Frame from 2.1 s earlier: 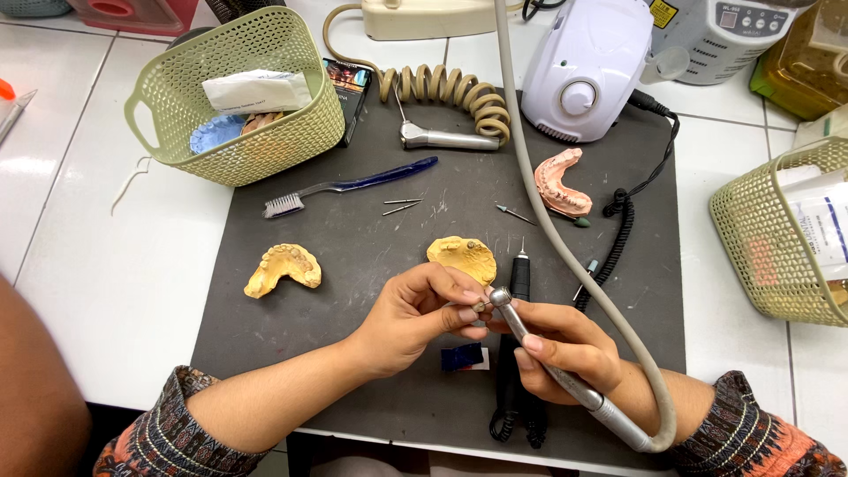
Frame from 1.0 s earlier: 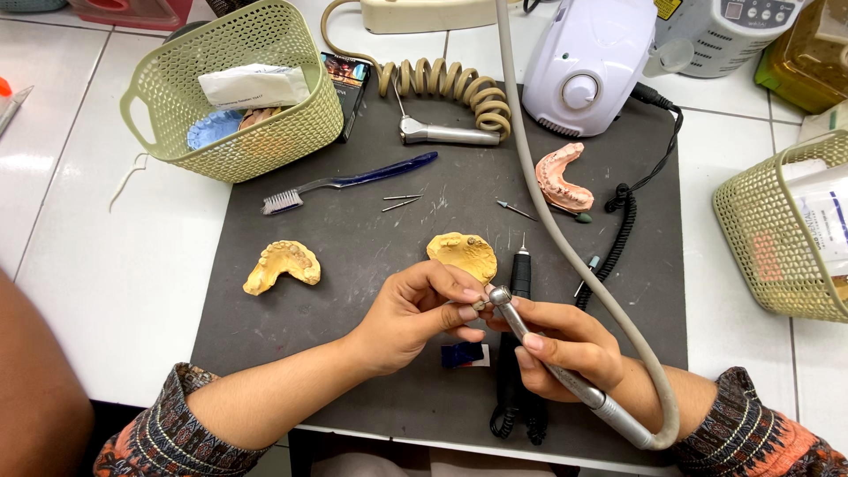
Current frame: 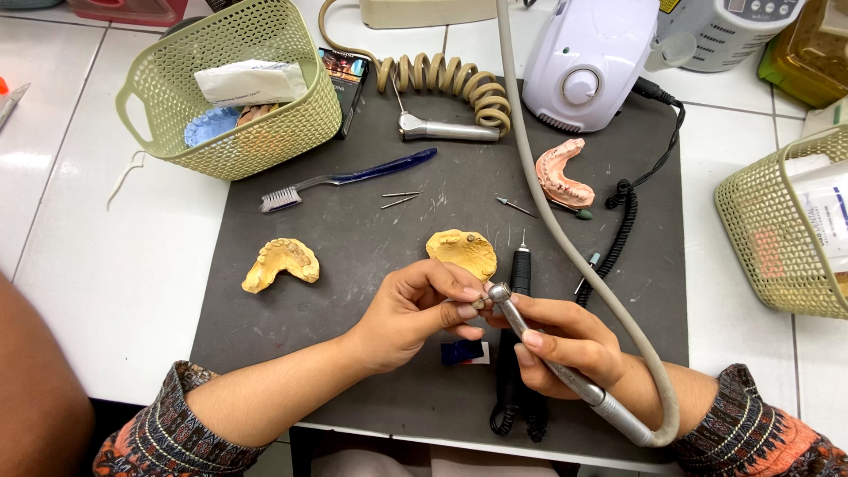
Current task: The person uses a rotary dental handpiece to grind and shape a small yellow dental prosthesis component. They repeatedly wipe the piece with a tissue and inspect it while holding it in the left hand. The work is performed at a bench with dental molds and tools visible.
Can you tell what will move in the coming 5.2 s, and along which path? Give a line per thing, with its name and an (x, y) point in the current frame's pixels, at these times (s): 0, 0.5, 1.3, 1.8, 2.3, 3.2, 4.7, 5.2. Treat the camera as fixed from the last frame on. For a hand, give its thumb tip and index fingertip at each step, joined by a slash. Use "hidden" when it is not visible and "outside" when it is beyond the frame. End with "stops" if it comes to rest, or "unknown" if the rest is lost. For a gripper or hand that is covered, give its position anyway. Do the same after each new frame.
silver dental handpiece with grey hose: (566, 371) (566, 372) (569, 373) (571, 370) (576, 371) (572, 374) (621, 318) (619, 325)
small yellowish dental crown: (477, 303) (477, 303) (477, 304) (479, 297) (477, 298) (477, 297) (467, 274) (478, 275)
left hand: (463, 307)/(466, 298) (464, 306)/(466, 297) (465, 307)/(463, 296) (466, 303)/(466, 292) (466, 301)/(472, 289) (466, 300)/(474, 290) (458, 277)/(467, 264) (466, 279)/(474, 267)
right hand: (518, 345)/(527, 332) (519, 343)/(528, 330) (522, 341)/(529, 330) (522, 338)/(532, 327) (528, 340)/(536, 327) (524, 343)/(533, 332) (584, 277)/(597, 253) (576, 286)/(583, 263)

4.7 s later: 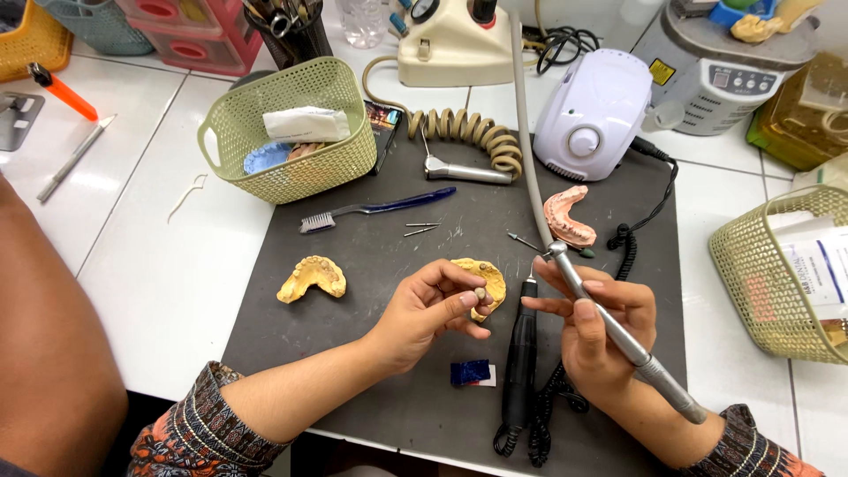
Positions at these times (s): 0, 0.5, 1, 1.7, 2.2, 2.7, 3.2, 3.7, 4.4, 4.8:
silver dental handpiece with grey hose: (619, 337) (618, 345) (562, 252) (608, 329) (620, 336) (617, 345) stops
small yellowish dental crown: (480, 293) (489, 295) (487, 289) (477, 283) (470, 279) (472, 284) (486, 304) (486, 303) (479, 290) hidden
left hand: (471, 295)/(480, 285) (478, 297)/(486, 287) (473, 293)/(477, 292) (466, 333)/(471, 318) (460, 282)/(470, 270) (463, 287)/(474, 276) (477, 309)/(487, 296) (477, 307)/(487, 295) (472, 294)/(483, 281) (449, 269)/(453, 255)
right hand: (586, 298)/(597, 277) (579, 308)/(585, 287) (566, 246)/(549, 233) (569, 297)/(571, 278) (568, 296)/(572, 278) (563, 305)/(569, 286) (562, 303)/(565, 283) (557, 302)/(560, 284) stops

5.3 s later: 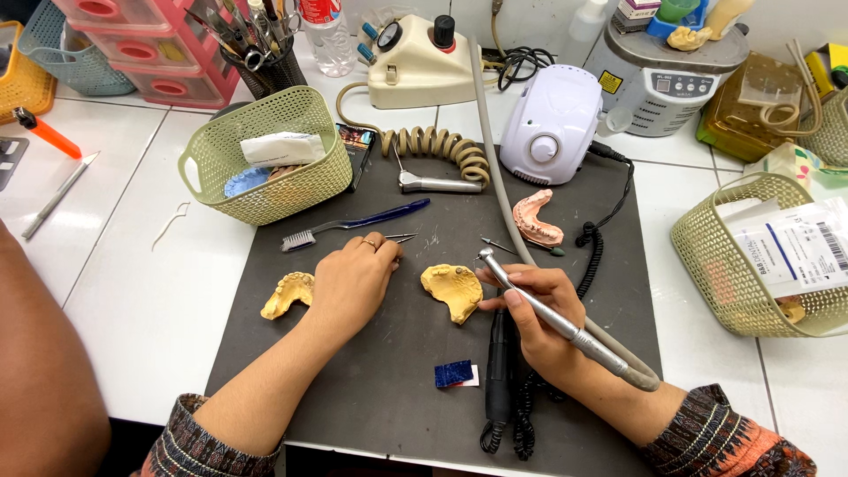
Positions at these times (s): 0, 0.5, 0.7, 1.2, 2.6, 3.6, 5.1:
silver dental handpiece with grey hose: (559, 323) (559, 322) (560, 322) (562, 322) (500, 274) (487, 252) (577, 280)
white paper tissue: hidden hidden hidden hidden hidden outside (362, 264)
left hand: (393, 262)/(392, 257) (387, 255)/(387, 253) (397, 258)/(397, 253) (420, 266)/(434, 268) outside outside (381, 275)/(379, 238)
right hand: (510, 295)/(511, 276) (511, 294)/(512, 275) (512, 293)/(513, 274) (513, 293)/(515, 273) outside (786, 242)/(775, 235) (524, 248)/(521, 236)

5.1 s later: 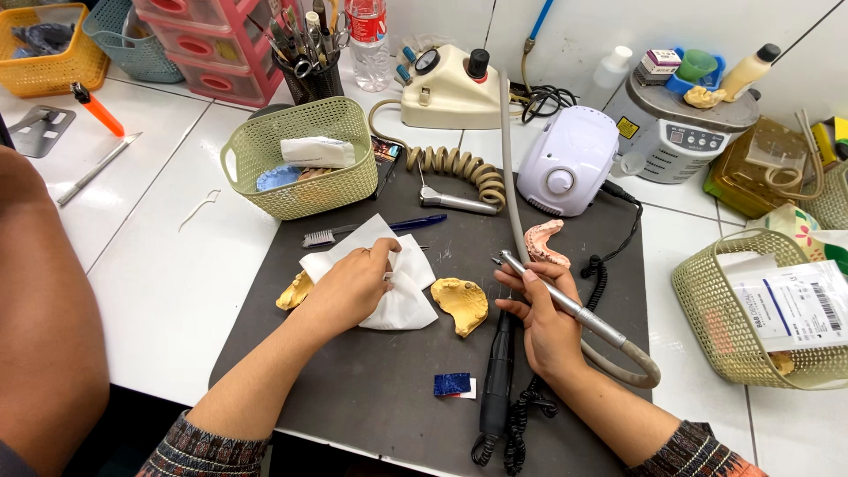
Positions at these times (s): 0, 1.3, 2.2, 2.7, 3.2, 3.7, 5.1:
silver dental handpiece with grey hose: (579, 314) (578, 315) (580, 316) (586, 327) (606, 331) (599, 348) (536, 392)
small yellowish dental crown: hidden hidden hidden hidden (442, 274) (456, 322) (468, 339)
white paper tissue: (375, 273) (362, 259) (378, 266) (379, 269) (373, 261) stops
left hand: (391, 286)/(394, 250) (379, 287)/(388, 269) (389, 279)/(395, 269) (390, 275)/(382, 266) (432, 277)/(445, 266) (453, 332)/(466, 313) (454, 343)/(459, 330)
right hand: (532, 277)/(529, 266) (532, 278)/(530, 268) (541, 278)/(541, 267) (551, 289)/(552, 259) (571, 295)/(571, 261) (571, 332)/(566, 296) (509, 376)/(510, 355)

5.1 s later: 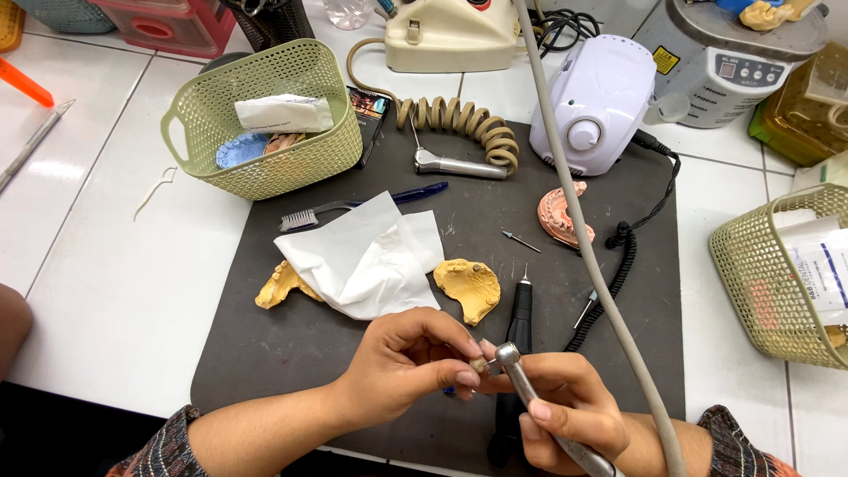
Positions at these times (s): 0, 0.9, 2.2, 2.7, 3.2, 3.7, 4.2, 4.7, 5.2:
silver dental handpiece with grey hose: (563, 437) (592, 388) (559, 424) (556, 426) (555, 426) (554, 427) (553, 429) (554, 433) (556, 436)
small yellowish dental crown: (478, 364) hidden (467, 349) (466, 354) (464, 354) (465, 356) (464, 361) (465, 364) (465, 370)
left hand: (462, 369)/(468, 353) (373, 281)/(382, 265) (461, 358)/(459, 337) (461, 365)/(454, 343) (459, 366)/(450, 346) (459, 368)/(448, 349) (458, 371)/(446, 354) (459, 375)/(445, 356) (459, 382)/(447, 362)
right hand: (528, 406)/(532, 398) (542, 339)/(553, 320) (514, 401)/(518, 374) (512, 402)/(514, 380) (511, 403)/(511, 379) (511, 405)/(510, 381) (511, 407)/(512, 387) (511, 406)/(511, 390) (515, 409)/(514, 394)

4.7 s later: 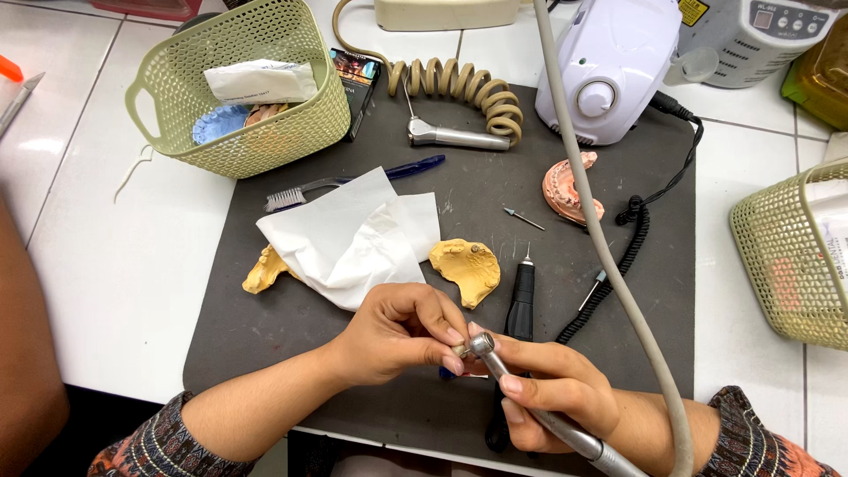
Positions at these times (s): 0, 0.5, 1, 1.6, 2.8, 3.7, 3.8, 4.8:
right hand: (509, 393)/(508, 379) (512, 396)/(510, 383) (512, 401)/(512, 388) (514, 400)/(511, 387) (523, 389)/(524, 373) (512, 397)/(512, 379) stops

